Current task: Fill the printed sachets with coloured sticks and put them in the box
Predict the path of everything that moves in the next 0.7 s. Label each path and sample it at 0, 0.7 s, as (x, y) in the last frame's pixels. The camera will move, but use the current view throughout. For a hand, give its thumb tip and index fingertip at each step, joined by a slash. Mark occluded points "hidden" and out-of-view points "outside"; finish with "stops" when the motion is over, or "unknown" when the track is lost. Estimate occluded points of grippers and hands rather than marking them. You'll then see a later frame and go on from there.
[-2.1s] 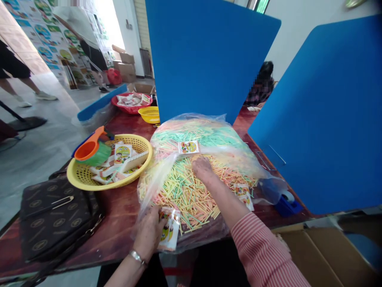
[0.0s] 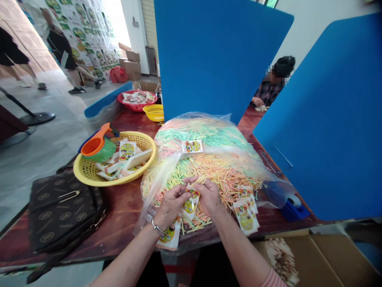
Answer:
right hand: (195, 184)/(193, 181) (193, 189)/(184, 182)

